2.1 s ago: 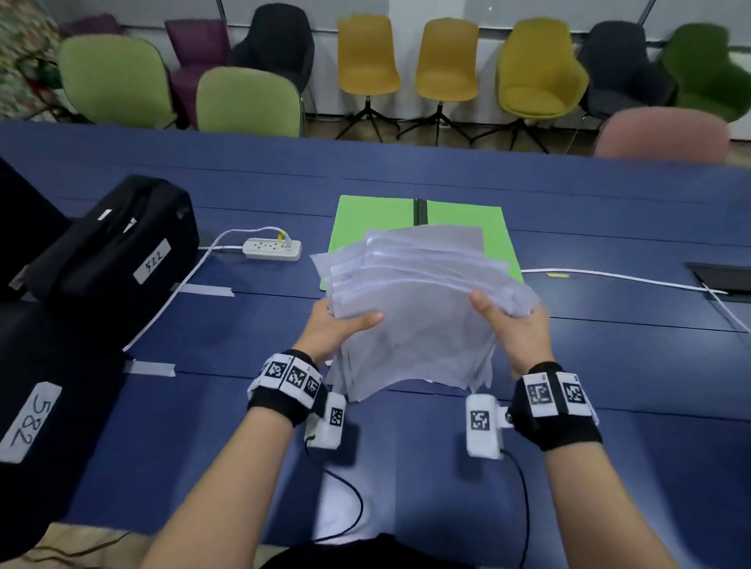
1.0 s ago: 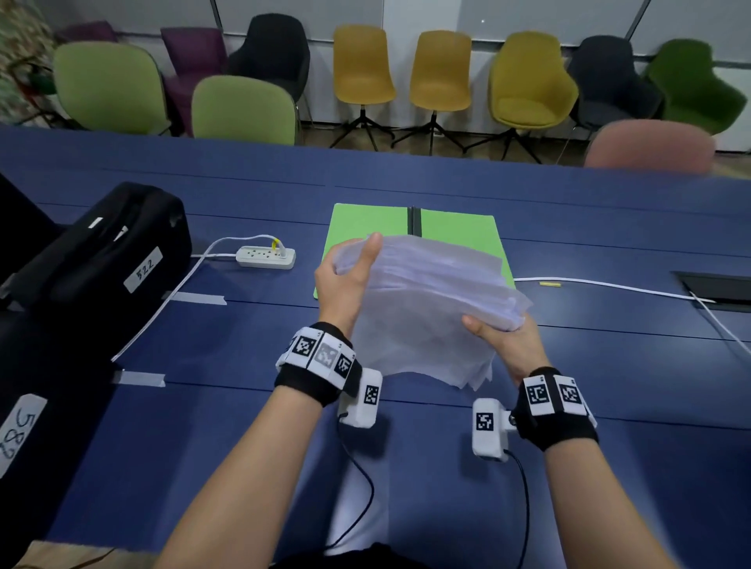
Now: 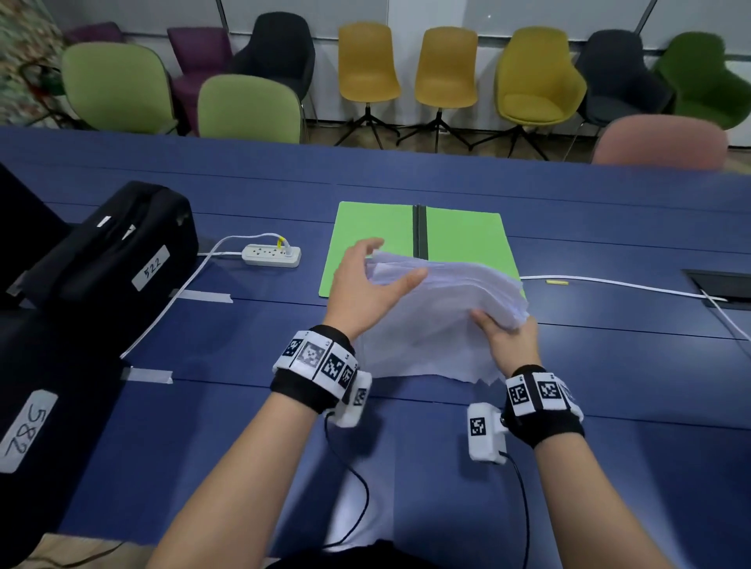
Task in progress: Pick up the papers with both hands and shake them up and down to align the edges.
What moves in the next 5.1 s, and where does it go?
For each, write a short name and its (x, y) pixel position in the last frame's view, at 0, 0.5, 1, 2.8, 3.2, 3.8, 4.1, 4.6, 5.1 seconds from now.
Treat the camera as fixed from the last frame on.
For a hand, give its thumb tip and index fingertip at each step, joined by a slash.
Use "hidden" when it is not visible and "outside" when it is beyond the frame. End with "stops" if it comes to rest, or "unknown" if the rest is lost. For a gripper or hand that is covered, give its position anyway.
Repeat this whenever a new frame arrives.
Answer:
stack of white papers: (437, 317) (421, 347) (430, 292) (359, 388) (366, 397) (386, 414) (393, 411) (413, 316) (411, 312)
left hand: (422, 269)/(387, 242) (397, 302)/(375, 302) (342, 251)/(335, 255) (287, 405)/(277, 421) (299, 406)/(282, 419) (316, 414)/(309, 415) (327, 410)/(321, 404) (340, 339)/(332, 312) (344, 330)/(334, 311)
right hand: (472, 309)/(482, 306) (445, 286)/(460, 295) (515, 321)/(527, 311) (454, 425)/(474, 413) (465, 429)/(492, 399) (478, 394)/(480, 411) (457, 413)/(462, 409) (468, 348)/(474, 332) (470, 333)/(482, 319)

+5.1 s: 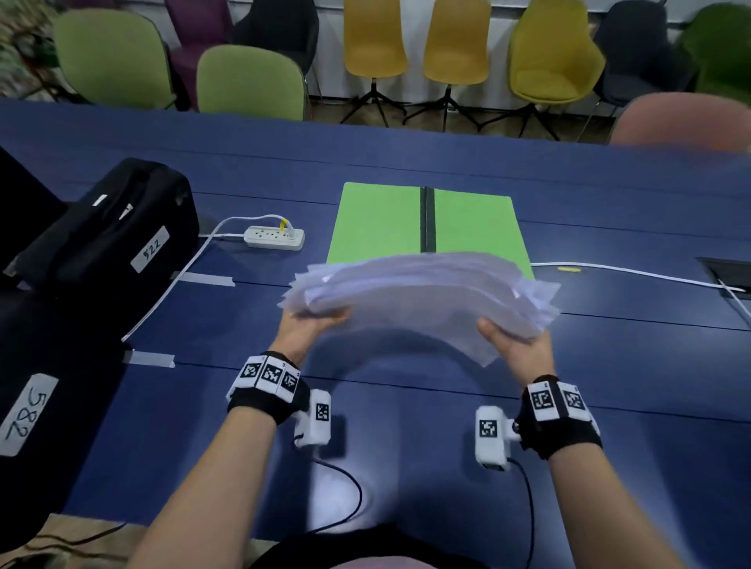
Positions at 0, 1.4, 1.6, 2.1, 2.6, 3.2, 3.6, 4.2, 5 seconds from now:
stack of white papers: (420, 299) (419, 304) (421, 304) (424, 304) (424, 303) (421, 303) (428, 279) (427, 321) (428, 319)
left hand: (350, 317)/(340, 297) (359, 254)/(327, 261) (361, 253)/(323, 256) (365, 257)/(327, 257) (362, 259)/(332, 262) (365, 258)/(344, 274) (361, 252)/(350, 268) (353, 278)/(339, 297) (360, 278)/(347, 289)
right hand: (481, 322)/(494, 308) (493, 276)/(498, 284) (495, 276)/(500, 276) (494, 277)/(498, 283) (501, 284)/(499, 282) (470, 313)/(491, 287) (489, 304)/(495, 294) (515, 304)/(509, 316) (507, 320)/(518, 305)

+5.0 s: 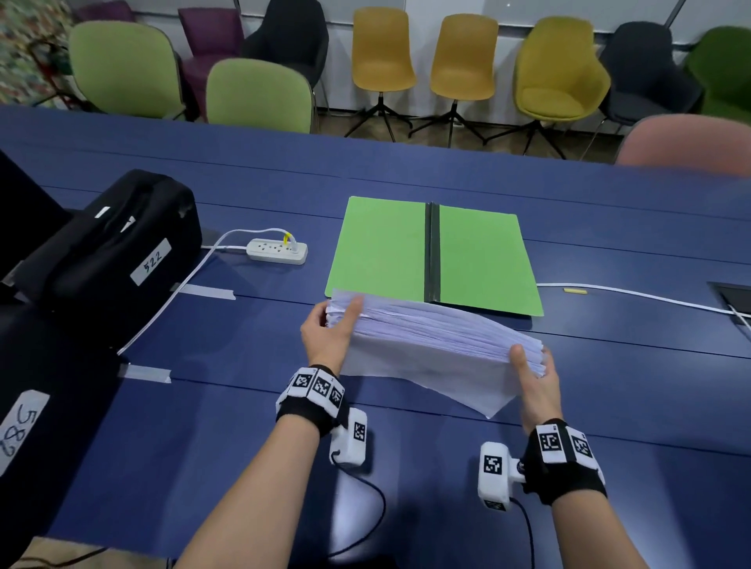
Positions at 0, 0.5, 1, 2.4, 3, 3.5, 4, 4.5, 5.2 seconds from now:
stack of white papers: (432, 344) (428, 351) (429, 349) (428, 285) (432, 329) (431, 327) (432, 327) (427, 336) (434, 328)
left hand: (363, 299)/(349, 309) (352, 286)/(344, 308) (371, 288)/(346, 287) (370, 276)/(372, 270) (396, 308)/(389, 289) (394, 309)/(389, 287) (398, 295)/(388, 283) (383, 285)/(380, 268) (393, 255)/(375, 276)
right hand: (514, 350)/(525, 331) (484, 376)/(497, 349) (482, 371)/(498, 343) (484, 313)/(486, 299) (499, 327)/(505, 311) (523, 319)/(520, 313) (523, 316)/(528, 286) (480, 356)/(481, 324) (505, 287)/(506, 295)

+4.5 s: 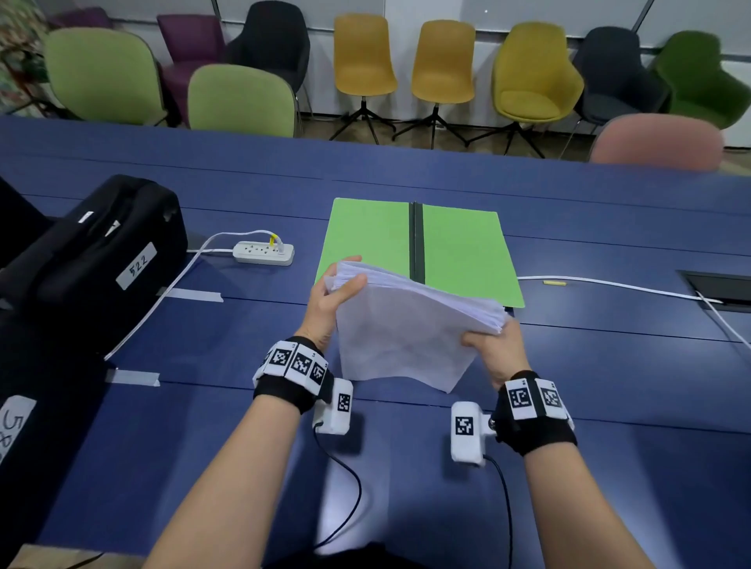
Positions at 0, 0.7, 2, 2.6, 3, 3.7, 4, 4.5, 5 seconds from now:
stack of white papers: (411, 326) (417, 317) (412, 343) (378, 346) (396, 348) (399, 351) (399, 354) (405, 349) (410, 348)
left hand: (367, 278)/(364, 263) (375, 248)/(360, 271) (416, 299)/(399, 264) (346, 278)/(341, 284) (321, 303)/(327, 300) (336, 306)/(323, 322) (339, 304)/(329, 312) (343, 297)/(341, 317) (344, 290)/(326, 311)
right hand: (462, 344)/(461, 312) (482, 276)/(483, 284) (437, 311)/(442, 310) (453, 368)/(458, 385) (463, 337)/(461, 342) (479, 324)/(461, 329) (458, 355)/(464, 331) (475, 324)/(468, 325) (488, 326)/(474, 324)

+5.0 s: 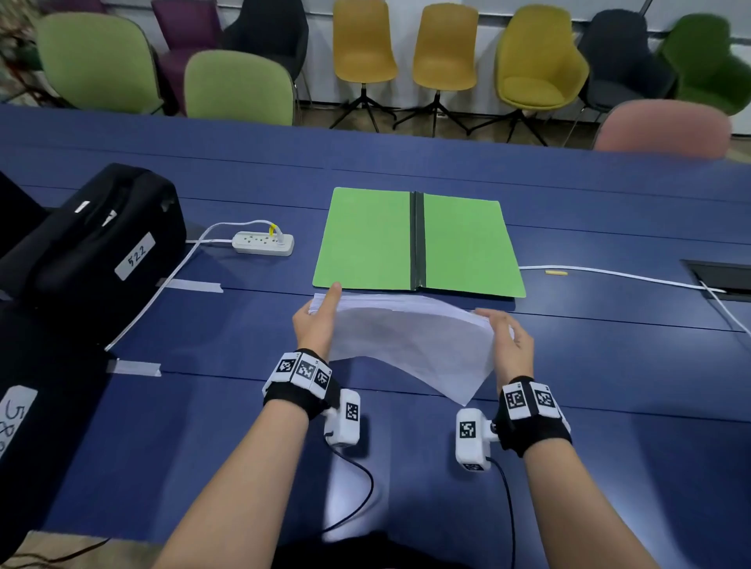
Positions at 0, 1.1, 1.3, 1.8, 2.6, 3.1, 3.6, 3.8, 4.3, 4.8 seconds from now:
stack of white papers: (411, 338) (416, 338) (414, 341) (419, 333) (409, 338) (409, 337) (406, 341) (415, 332) (431, 336) (436, 331)
left hand: (344, 280)/(326, 301) (392, 282)/(378, 254) (425, 311)/(409, 312) (374, 286)/(379, 291) (362, 277)/(350, 310) (366, 278)/(344, 314) (363, 273)/(361, 297) (364, 260)/(364, 299) (406, 296)/(400, 312) (409, 305)/(409, 298)
right hand: (489, 315)/(475, 314) (460, 296)/(462, 315) (441, 281)/(437, 281) (501, 288)/(499, 288) (472, 281)/(474, 312) (472, 289)/(475, 292) (445, 321)/(446, 306) (461, 290)/(452, 287) (466, 306)/(470, 315) (463, 325)/(473, 322)

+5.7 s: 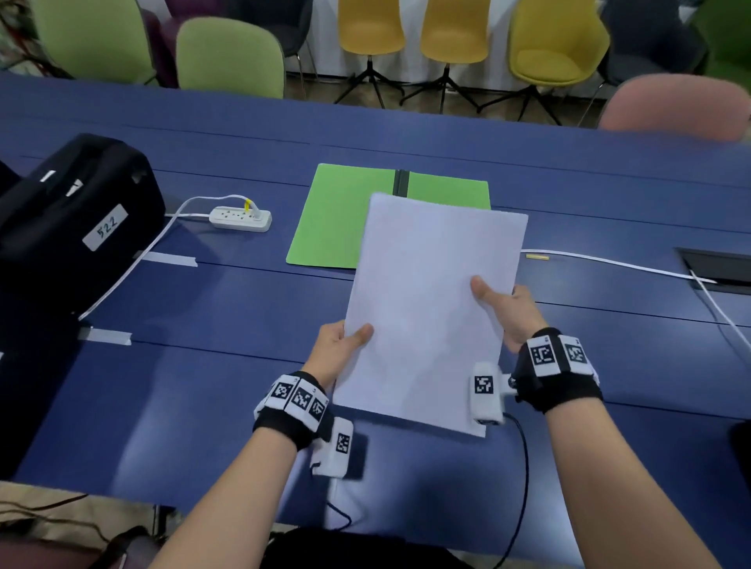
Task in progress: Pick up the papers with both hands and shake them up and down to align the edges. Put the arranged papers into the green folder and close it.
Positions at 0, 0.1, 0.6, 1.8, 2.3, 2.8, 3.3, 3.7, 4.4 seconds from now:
stack of white papers: (432, 311) (435, 316) (478, 323) (495, 352) (458, 375) (434, 375) (414, 380) (413, 377) (437, 353)
green folder with black spine: (358, 219) (358, 219) (358, 219) (412, 300) (378, 366) (354, 363) (331, 371) (324, 370) (353, 380)
left hand: (370, 329)/(377, 330) (377, 330)/(388, 330) (380, 329)/(386, 328) (389, 431)/(391, 409) (294, 378)/(256, 362) (272, 410)/(219, 394) (247, 408)/(205, 386) (247, 369)/(219, 365) (357, 368)/(368, 390)
right hand: (473, 277)/(472, 279) (466, 294)/(464, 296) (503, 332)/(506, 331) (522, 369)/(522, 365) (489, 388)/(492, 384) (459, 382)/(471, 380) (446, 384)/(468, 384) (445, 390)/(458, 385) (372, 344)/(384, 325)

